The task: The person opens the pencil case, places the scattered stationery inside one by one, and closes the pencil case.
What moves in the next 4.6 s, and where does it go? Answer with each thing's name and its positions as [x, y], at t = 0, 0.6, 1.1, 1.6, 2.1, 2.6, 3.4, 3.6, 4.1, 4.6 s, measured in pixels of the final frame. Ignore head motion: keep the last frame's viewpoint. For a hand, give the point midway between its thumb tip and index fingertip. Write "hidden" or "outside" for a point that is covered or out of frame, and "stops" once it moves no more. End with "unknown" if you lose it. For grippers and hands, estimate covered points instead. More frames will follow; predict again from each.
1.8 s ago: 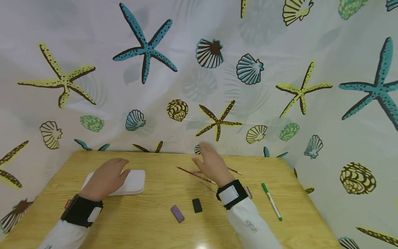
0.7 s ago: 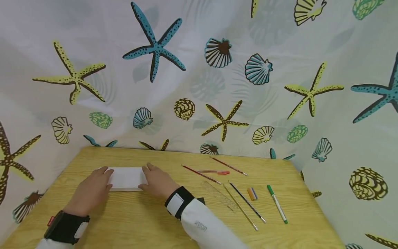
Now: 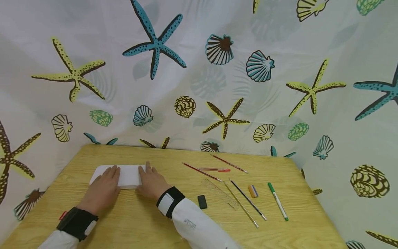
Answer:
right hand: [143, 175] [145, 174] [145, 174] [144, 174] [145, 175] [146, 175] [147, 172] [148, 170] [148, 174] [151, 174]

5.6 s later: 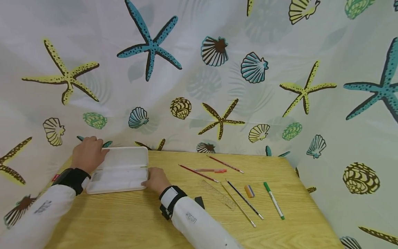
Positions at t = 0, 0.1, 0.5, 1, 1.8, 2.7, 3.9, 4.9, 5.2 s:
left hand: [110, 149] [110, 151] [110, 160] [112, 165] [97, 173] stops
right hand: [148, 178] [148, 178] [147, 177] [147, 176] [147, 175] [159, 157] [178, 201] [182, 207] [179, 203]

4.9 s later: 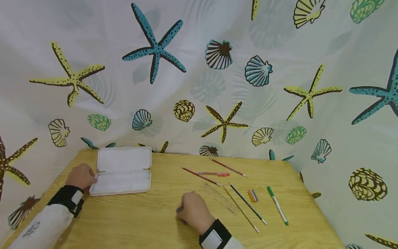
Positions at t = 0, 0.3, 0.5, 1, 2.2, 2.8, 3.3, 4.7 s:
purple eraser: [181, 212] [179, 209] [177, 203] [166, 181] [139, 183] [138, 182] [137, 184] [141, 186]
right hand: [184, 210] [181, 206] [179, 201] [169, 181] [145, 181] [144, 180] [142, 180] [193, 181]

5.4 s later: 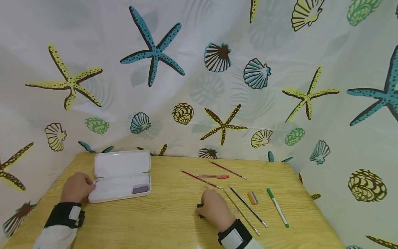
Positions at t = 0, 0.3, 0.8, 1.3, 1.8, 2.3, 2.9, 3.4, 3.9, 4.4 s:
black eraser: [201, 210] [200, 208] [197, 207] [196, 206] [174, 190] [134, 174] [122, 190] [122, 191] stops
right hand: [201, 206] [200, 207] [198, 206] [199, 203] [177, 188] [139, 174] [127, 186] [127, 188] stops

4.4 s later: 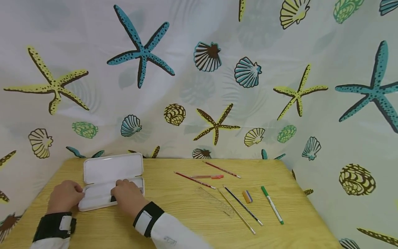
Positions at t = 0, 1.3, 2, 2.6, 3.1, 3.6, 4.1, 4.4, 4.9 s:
clear plastic ruler: [215, 201] [215, 201] [215, 201] [215, 201] [212, 200] [211, 200] [209, 200] [208, 199] [205, 200]
right hand: [121, 195] [149, 192] [195, 186] [213, 190] [210, 190] [210, 192] [209, 194] [208, 193] [203, 190]

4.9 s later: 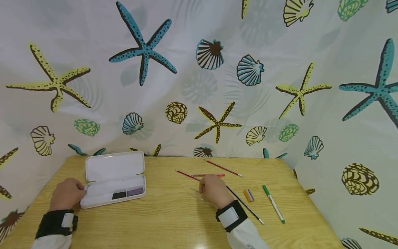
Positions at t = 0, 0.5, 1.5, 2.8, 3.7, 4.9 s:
clear plastic ruler: [207, 198] [202, 196] [171, 181] [116, 185] [119, 186] [120, 187]
right hand: [205, 188] [198, 188] [169, 179] [120, 182] [119, 183] [116, 186]

